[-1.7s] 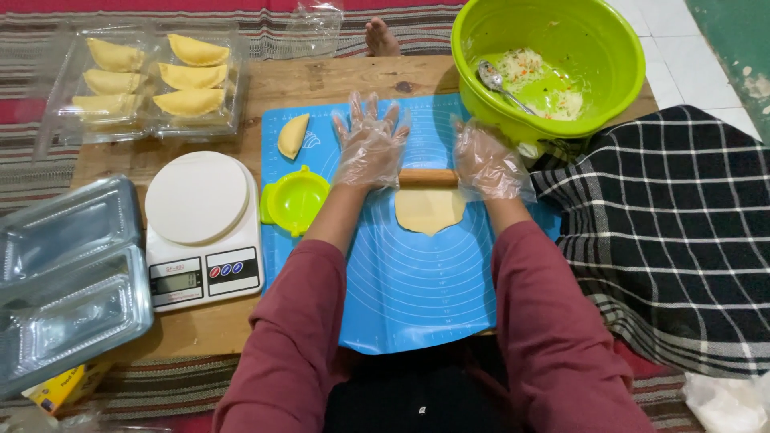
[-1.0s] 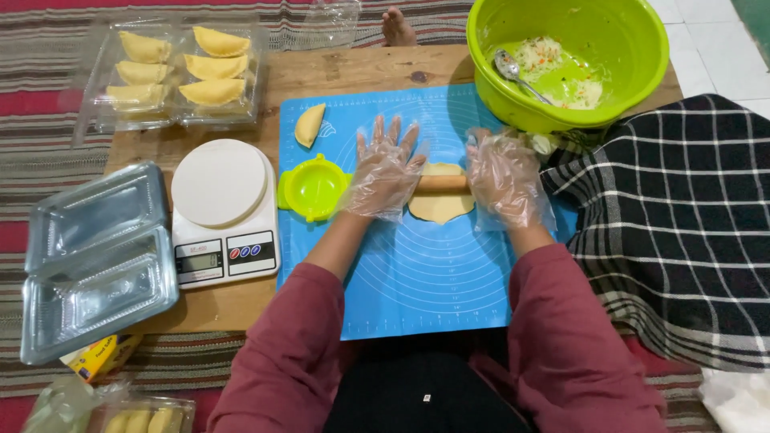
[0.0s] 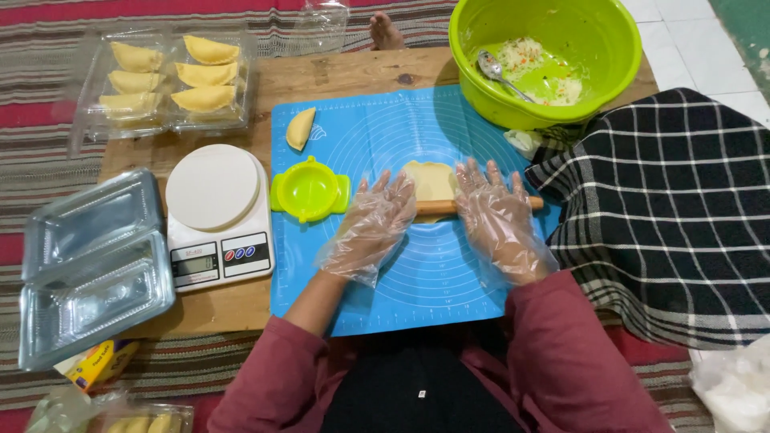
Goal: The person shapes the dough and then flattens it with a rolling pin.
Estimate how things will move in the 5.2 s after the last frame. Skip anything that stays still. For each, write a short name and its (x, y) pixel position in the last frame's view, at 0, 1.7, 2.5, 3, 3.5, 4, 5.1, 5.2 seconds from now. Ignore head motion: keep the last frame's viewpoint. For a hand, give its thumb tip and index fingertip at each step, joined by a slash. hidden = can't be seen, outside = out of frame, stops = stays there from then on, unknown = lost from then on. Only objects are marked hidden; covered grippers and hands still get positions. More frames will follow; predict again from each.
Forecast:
wooden rolling pin: (455, 207) (447, 216) (447, 216) (447, 216) (447, 216) (447, 216) (465, 186) (472, 189)
flat round piece of dough: (430, 191) (421, 192) (428, 189) (432, 174) (432, 184) (431, 186) (448, 182) (448, 182)
left hand: (416, 217)/(415, 189) (409, 175)/(404, 152) (430, 178)/(413, 149) (415, 175)/(411, 177) (411, 167)/(408, 180) (410, 173)/(404, 179) (424, 127)/(409, 114) (443, 144)/(425, 116)
right hand: (460, 201)/(462, 171) (424, 158)/(421, 160) (435, 162)/(430, 160) (444, 148)/(442, 146) (445, 165)/(447, 162) (445, 167)/(445, 164) (447, 204)/(451, 180) (457, 194)/(460, 174)

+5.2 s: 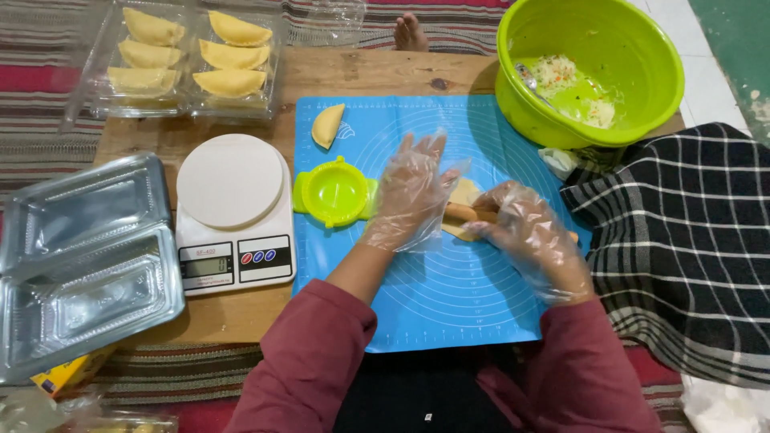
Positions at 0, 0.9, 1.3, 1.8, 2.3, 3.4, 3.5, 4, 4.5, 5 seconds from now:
wooden rolling pin: (491, 219) (492, 198) (489, 183) (487, 171) (484, 179) (486, 225) (487, 228) (488, 245) (484, 260) (481, 285)
left hand: (462, 168)/(444, 136) (454, 138)/(439, 107) (452, 113)/(439, 78) (448, 86)/(440, 52) (460, 120)/(443, 88) (450, 216)/(439, 183) (449, 223)/(441, 191) (444, 244)/(444, 215) (435, 266)/(441, 234) (439, 310)/(439, 266)
right hand: (474, 223)/(477, 201) (494, 159)/(508, 162) (522, 152)/(518, 140) (522, 137)/(526, 111) (504, 142)/(519, 126) (480, 225)/(485, 196) (482, 231)/(482, 200) (492, 260)/(483, 227) (490, 278)/(480, 244) (480, 310)/(479, 274)

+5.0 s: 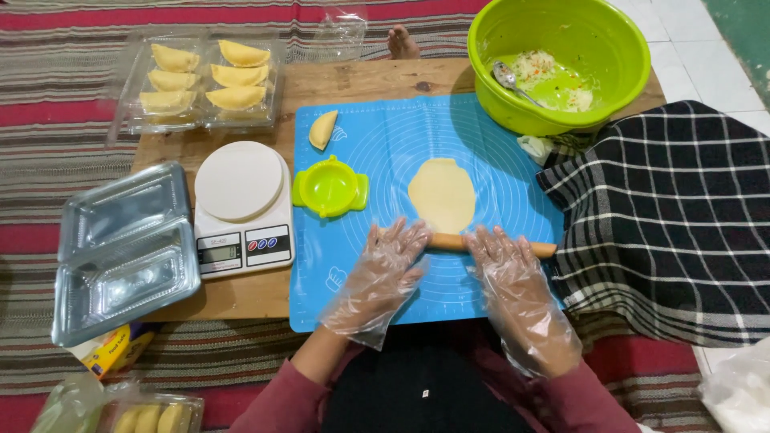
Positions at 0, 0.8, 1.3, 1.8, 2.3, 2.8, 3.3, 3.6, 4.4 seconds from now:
wooden rolling pin: (464, 244) (468, 236) (468, 236) (468, 236) (468, 236) (468, 236) (468, 236) (476, 232) (473, 190)
flat round piece of dough: (442, 196) (438, 200) (444, 195) (453, 195) (440, 177) (455, 191) (454, 201) stops
left hand: (428, 270)/(430, 234) (398, 201)/(400, 203) (415, 164)/(407, 162) (434, 199)/(429, 178) (420, 161)/(411, 161) (446, 166)/(441, 167) (423, 152)/(426, 145) (405, 126)/(401, 118) (438, 156)/(424, 128)
right hand: (471, 274)/(469, 240) (444, 155)/(450, 148) (454, 164)/(454, 176) (455, 160)/(454, 164) (462, 154)/(459, 154) (486, 181)/(482, 184) (470, 218)/(482, 202) (479, 246)/(480, 223) (467, 174)/(474, 169)

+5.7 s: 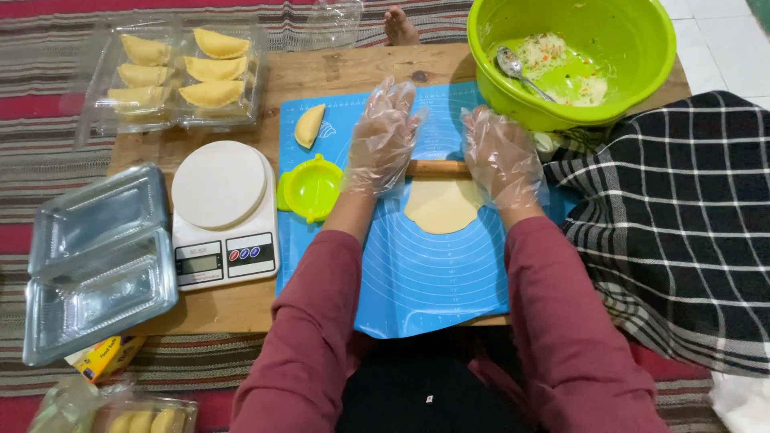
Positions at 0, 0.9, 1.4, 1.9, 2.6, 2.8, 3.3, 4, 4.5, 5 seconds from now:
wooden rolling pin: (455, 170) (453, 152) (455, 165) (459, 189) (459, 230) (461, 237) (459, 250) (451, 275) (446, 287) (444, 322)
left hand: (424, 116)/(414, 89) (419, 104)/(409, 72) (427, 136)/(413, 107) (433, 175)/(416, 146) (424, 224)/(425, 195) (423, 227)/(427, 202) (419, 240)/(429, 216) (416, 271)/(427, 240) (415, 291)/(424, 257) (415, 321)/(425, 286)
right hand: (465, 120)/(477, 128) (458, 107)/(471, 113) (452, 142)/(458, 111) (455, 168)/(467, 134) (465, 218)/(462, 187) (468, 222)/(464, 195) (476, 239)/(466, 213) (477, 264)/(468, 235) (475, 277)/(467, 246) (468, 309)/(463, 276)

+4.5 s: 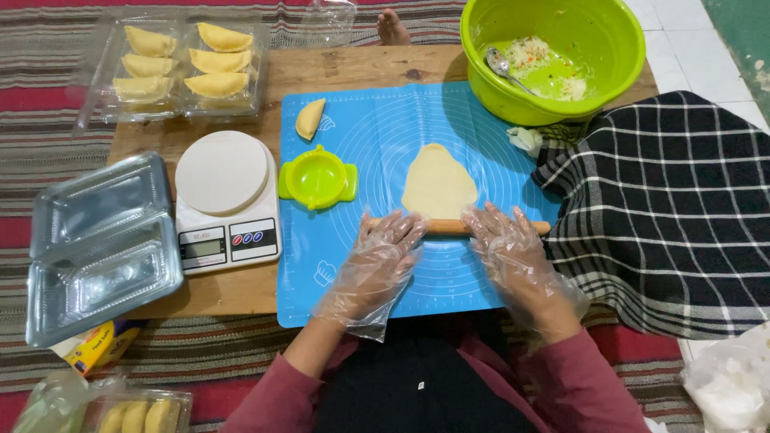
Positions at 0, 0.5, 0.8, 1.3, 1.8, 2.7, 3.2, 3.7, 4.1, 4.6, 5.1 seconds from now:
wooden rolling pin: (458, 226) (461, 250) (447, 216) stops
flat round piece of dough: (438, 188) (438, 188) (438, 188) (443, 191) (444, 194) (437, 173) (444, 178) (444, 177) (459, 177) (440, 190) (438, 192)
left hand: (419, 254)/(426, 226) (421, 280)/(428, 251) (420, 240)/(422, 218) (420, 133)/(411, 126) (433, 163)/(412, 137) (407, 164)/(408, 166) (424, 153)/(421, 146) (413, 160)/(427, 151) (430, 175)/(452, 162) (414, 177)/(426, 169) (402, 174)/(425, 164)
right hand: (474, 247)/(465, 218) (467, 275)/(462, 246) (460, 183)/(457, 173) (439, 155)/(434, 144) (434, 151)/(439, 148) (447, 135)/(449, 137) (470, 156)/(468, 157) (480, 162)/(479, 164) (502, 162)/(502, 161) (474, 176)/(476, 174) (470, 177)/(486, 179)

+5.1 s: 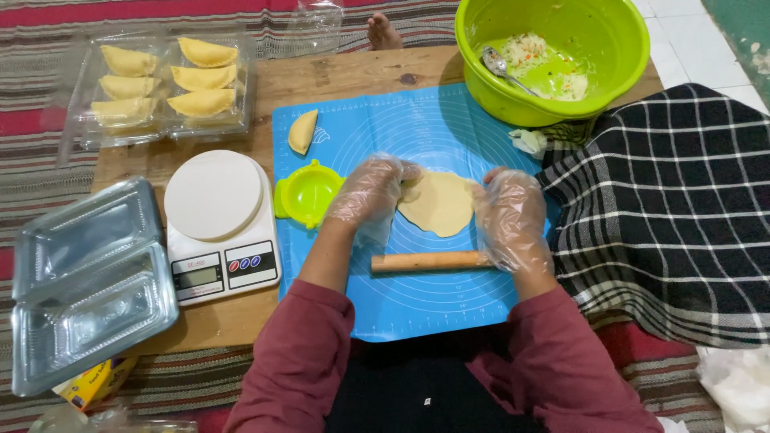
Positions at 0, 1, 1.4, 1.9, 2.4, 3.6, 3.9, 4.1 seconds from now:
wooden rolling pin: (463, 260) (450, 216) (446, 198) (472, 177) (474, 164) (448, 168) (459, 170) (465, 176)
left hand: (399, 187)/(422, 175) (417, 167)/(417, 151) (434, 175)/(427, 154) (417, 155)/(395, 124) (412, 127)/(393, 97) (404, 131)/(384, 103) (412, 151)/(393, 121) (421, 163)/(400, 135)
right hand: (468, 185)/(485, 186) (466, 217)/(460, 203) (463, 185)/(472, 173) (461, 144)/(477, 152) (480, 142)/(477, 137) (455, 132)/(477, 131) (467, 154)/(456, 114) (468, 161)/(463, 124)

